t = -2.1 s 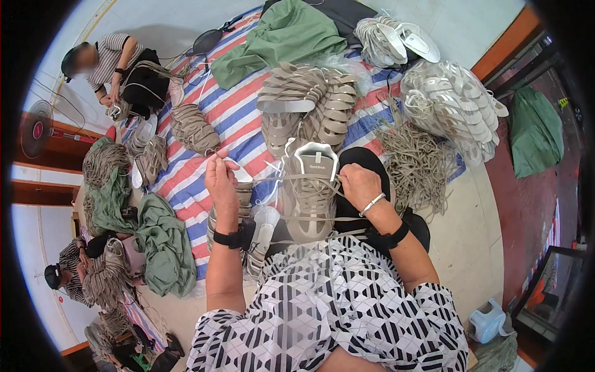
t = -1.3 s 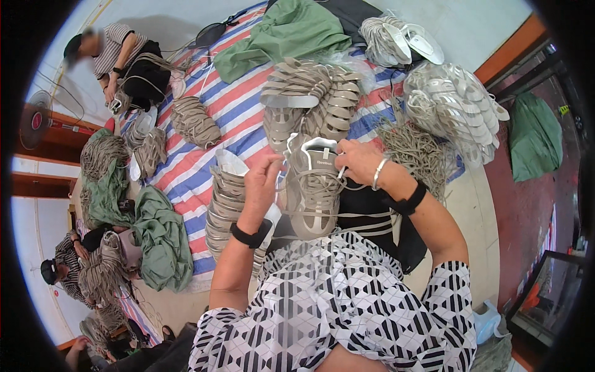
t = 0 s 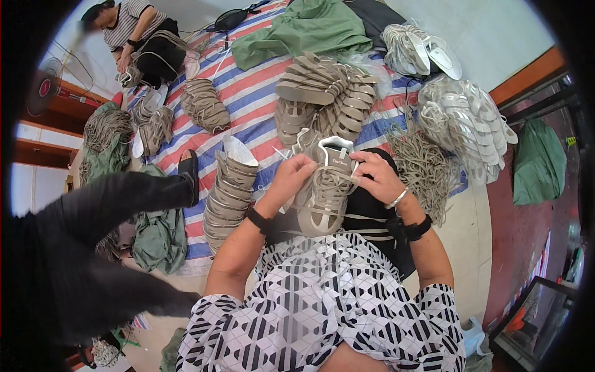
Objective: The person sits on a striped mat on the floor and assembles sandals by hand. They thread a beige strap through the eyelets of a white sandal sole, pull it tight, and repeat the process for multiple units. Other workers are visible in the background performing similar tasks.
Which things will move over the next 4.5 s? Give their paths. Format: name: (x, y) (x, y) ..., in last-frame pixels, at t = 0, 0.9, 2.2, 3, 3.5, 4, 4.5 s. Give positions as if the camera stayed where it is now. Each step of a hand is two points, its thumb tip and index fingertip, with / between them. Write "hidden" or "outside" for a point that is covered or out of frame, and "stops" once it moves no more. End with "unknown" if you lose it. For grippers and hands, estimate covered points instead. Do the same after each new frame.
beige shoe upper with white collar: (326, 188) (325, 189) (326, 188) (325, 188) (322, 188) (309, 181) (228, 170)
beige shoelace: (330, 179) (327, 182) (332, 177) (331, 177) (328, 180) (310, 174) (215, 171)
beige shoelace: (363, 219) (363, 219) (363, 219) (363, 219) (363, 219) (334, 207) (309, 197)
left hand: (314, 165)/(313, 171) (324, 163)/(320, 164) (314, 163)/(314, 159) (302, 157)/(306, 166) (298, 157)/(305, 162) (291, 137)/(295, 135) (196, 176)/(205, 164)
right hand: (357, 182)/(357, 177) (335, 163)/(336, 160) (363, 170)/(361, 171) (363, 182)/(362, 176) (355, 184)/(357, 179) (342, 167)/(338, 164) (340, 184)/(340, 175)

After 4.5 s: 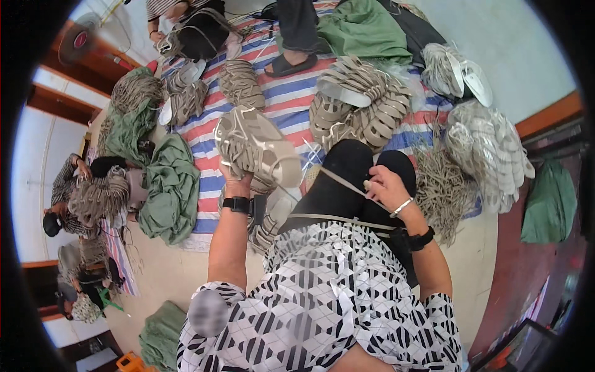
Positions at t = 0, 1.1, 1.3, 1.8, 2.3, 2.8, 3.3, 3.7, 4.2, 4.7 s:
beige shoe upper with white collar: (258, 149) (287, 138) (298, 130) (300, 153) stops
beige shoe upper with white collar: (336, 136) (336, 136) (336, 136) (338, 144) (369, 85) (341, 146) (352, 173) (351, 179) (357, 185) (377, 179)
beige shoelace: (244, 146) (281, 147) (297, 144) hidden hidden hidden hidden hidden hidden hidden
beige shoelace: (342, 181) (346, 223) (347, 224) (351, 221) (349, 212) (400, 202) (404, 236) (415, 194) (421, 194) (439, 219)
left hand: (224, 147)/(236, 137) (267, 159)/(278, 153) (299, 165)/(315, 167) (348, 159)/(347, 155) (331, 108)/(346, 104) (341, 111)/(344, 98) (345, 112)/(349, 105) (359, 153)/(353, 135) (360, 161)/(357, 138) (379, 213)/(378, 227)
right hand: (367, 181)/(367, 172) (399, 227)/(391, 228) (403, 226)/(395, 226) (397, 226)/(390, 227) (395, 212)/(388, 211) (517, 236)/(520, 224) (475, 216)/(474, 211) (369, 153)/(376, 146) (385, 163)/(389, 154) (493, 210)/(492, 184)

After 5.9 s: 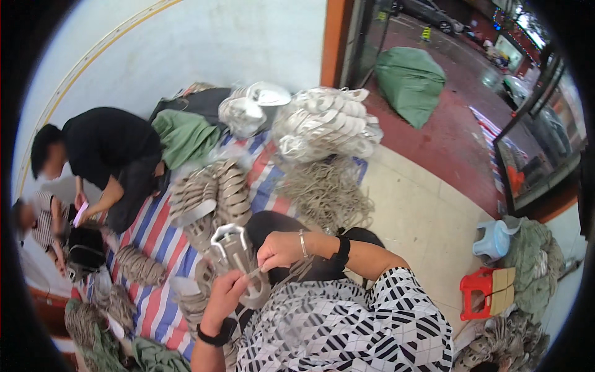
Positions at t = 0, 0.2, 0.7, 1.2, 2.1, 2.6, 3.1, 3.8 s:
beige shoe upper with white collar: (240, 263) (240, 263) (240, 263) (240, 263) (255, 259) (249, 269) stops
beige shoelace: (257, 271) (270, 249) (277, 265) (284, 280) (296, 269) (296, 277) (292, 274) (257, 271)
left hand: (246, 278)/(248, 285) (250, 268)/(253, 277) (261, 308)/(309, 282) outside/(230, 371) (242, 239)/(234, 234) (237, 246)/(228, 239) (243, 245)/(232, 235) (249, 264)/(221, 244)
right hand: (265, 269)/(267, 270) (283, 241)/(281, 232) (282, 250)/(280, 255) (269, 261)/(271, 263) (249, 221)/(249, 223) (242, 231)/(246, 228) (242, 230)/(245, 229) (259, 263)/(261, 261)

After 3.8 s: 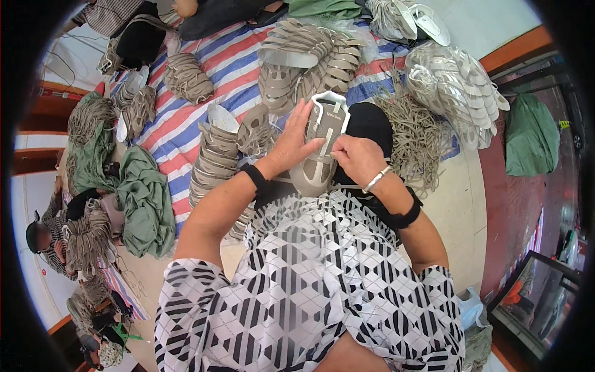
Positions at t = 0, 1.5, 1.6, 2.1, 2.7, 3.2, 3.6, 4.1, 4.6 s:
beige shoe upper with white collar: (320, 144) (322, 137) stops
beige shoelace: (327, 155) (338, 165) (339, 166) (342, 161) (339, 155) (336, 158) (344, 155) stops
left hand: (322, 142)/(310, 103) (323, 156)/(310, 115) (324, 156)/(310, 115) (327, 153)/(315, 115) stops
right hand: (337, 151)/(339, 149) (343, 156)/(344, 161) (343, 156)/(345, 161) (345, 156)/(349, 159) (342, 155)/(345, 158) (341, 155)/(344, 158) (350, 155)/(353, 158) stops

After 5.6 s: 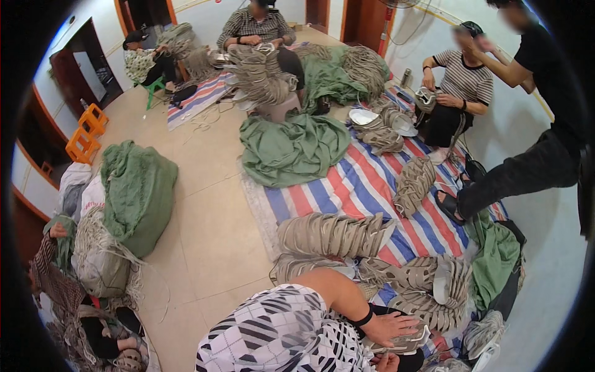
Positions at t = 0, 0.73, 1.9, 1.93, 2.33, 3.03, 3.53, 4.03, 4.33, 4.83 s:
beige shoe upper with white collar: (402, 337) (396, 340) (394, 338) (395, 339) (397, 337) (395, 338) (396, 335) (396, 336) (394, 333) (389, 333)
beige shoelace: hidden (377, 352) (379, 346) (380, 347) (374, 369) (373, 365) (373, 366) (374, 370) (371, 370) (375, 344)
left hand: (388, 344)/(415, 330) (384, 344)/(398, 345) (386, 333)/(397, 340) (387, 332)/(397, 340) (383, 329)/(394, 332) (390, 329)/(398, 329) (391, 330)/(396, 327) (387, 334)/(391, 330) (389, 329)/(392, 325) (387, 329)/(388, 327)
right hand: (388, 355)/(387, 353) (384, 351)/(383, 353) (381, 351)/(379, 352) (381, 352)/(379, 352) (379, 335)/(380, 336) (379, 333)/(383, 332) (384, 329)/(384, 329) (378, 331)/(383, 332) (373, 342)/(378, 342) (386, 347)/(381, 347)

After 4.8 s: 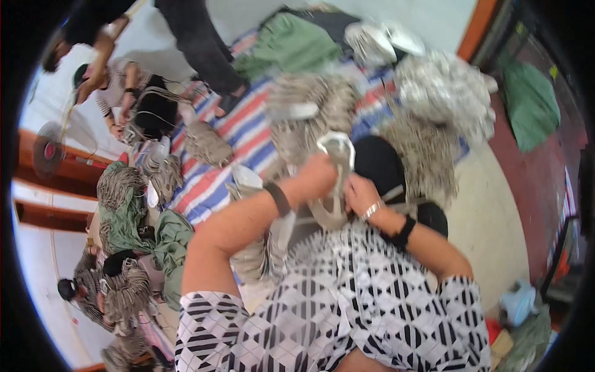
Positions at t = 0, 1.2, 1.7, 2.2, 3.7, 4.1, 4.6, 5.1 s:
beige shoe upper with white collar: (330, 181) (325, 180) (342, 176) (332, 177) (329, 174) (335, 174) (330, 180) (331, 176)
beige shoelace: (342, 197) (379, 188) (360, 186) (342, 184) (345, 197) (351, 198) (348, 190) (342, 194)
left hand: (324, 186)/(323, 183) (313, 190)/(315, 187) (336, 184)/(335, 182) (338, 178)/(337, 171) (334, 193)/(335, 186) (340, 189)/(341, 180) (326, 193)/(320, 186) (339, 195)/(325, 198)
right hand: (346, 184)/(348, 189) (334, 190)/(334, 187) (354, 186)/(355, 186) (345, 174)/(350, 177) (346, 184)/(348, 189) (355, 192)/(353, 189) (357, 193)/(354, 186) (346, 198)/(348, 191)

